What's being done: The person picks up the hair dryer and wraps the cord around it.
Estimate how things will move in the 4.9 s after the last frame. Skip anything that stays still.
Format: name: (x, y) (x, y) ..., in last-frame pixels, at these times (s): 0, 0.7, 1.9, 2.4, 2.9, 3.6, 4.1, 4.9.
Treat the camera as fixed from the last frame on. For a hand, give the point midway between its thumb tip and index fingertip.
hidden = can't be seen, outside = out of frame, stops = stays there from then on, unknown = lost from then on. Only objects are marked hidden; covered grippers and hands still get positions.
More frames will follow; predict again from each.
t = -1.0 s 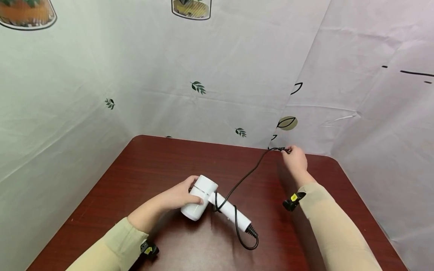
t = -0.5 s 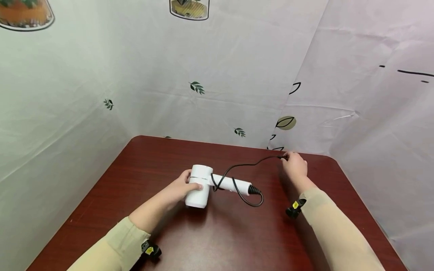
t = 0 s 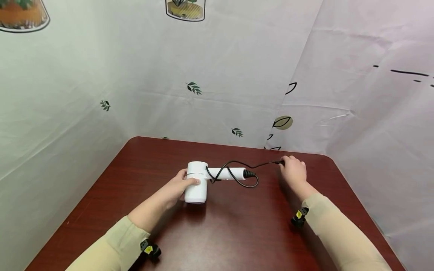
white hair dryer with black cord: (205, 175) (206, 169) (191, 165) (185, 165) (185, 165) (188, 167) (194, 174) (206, 184)
left hand: (192, 177) (194, 173) (177, 168) (171, 167) (171, 168) (175, 169) (181, 173) (194, 182)
right hand: (279, 164) (265, 173) (253, 191) (257, 185) (241, 195) (226, 181) (210, 167) (211, 150)

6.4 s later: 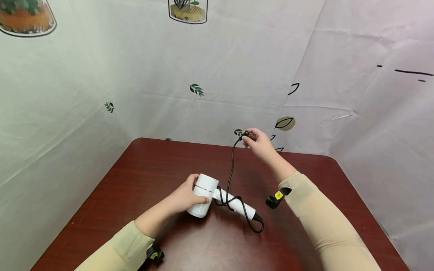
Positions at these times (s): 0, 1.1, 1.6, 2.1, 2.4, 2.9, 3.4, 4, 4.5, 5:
white hair dryer with black cord: (212, 193) (214, 194) (214, 192) (211, 185) (209, 181) (210, 181) (215, 187) (211, 180) (207, 172) (205, 169)
left hand: (201, 190) (203, 190) (202, 188) (198, 182) (197, 180) (198, 180) (203, 184) (198, 179) (193, 174) (191, 170)
right hand: (240, 136) (242, 149) (242, 154) (245, 157) (246, 162) (248, 166) (251, 161) (253, 173) (255, 181) (247, 191)

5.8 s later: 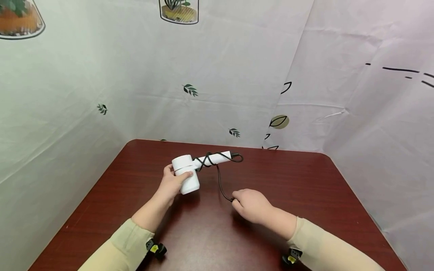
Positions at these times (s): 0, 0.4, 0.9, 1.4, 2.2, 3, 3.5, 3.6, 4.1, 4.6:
white hair dryer with black cord: (192, 167) (190, 168) (191, 169) (193, 171) (199, 176) (202, 177) stops
left hand: (178, 169) (177, 170) (177, 171) (179, 173) (185, 176) (188, 177) stops
right hand: (235, 205) (225, 204) (218, 190) (218, 176) (228, 152) (230, 144) (232, 152) (232, 153) (234, 161) (236, 174)

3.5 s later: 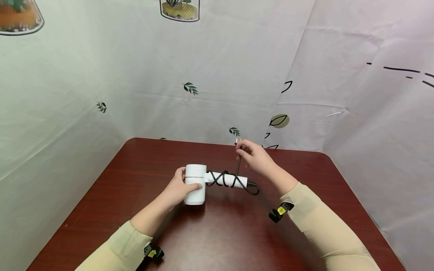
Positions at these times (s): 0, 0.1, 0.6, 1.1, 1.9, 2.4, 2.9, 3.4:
white hair dryer with black cord: (204, 178) (205, 179) (205, 178) (205, 176) (202, 173) (203, 172) (206, 171) (207, 170)
left hand: (191, 178) (191, 179) (191, 178) (191, 177) (188, 175) (190, 173) (193, 172) (198, 172)
right hand: (233, 151) (233, 152) (234, 160) (237, 173) (234, 182) (237, 173) stops

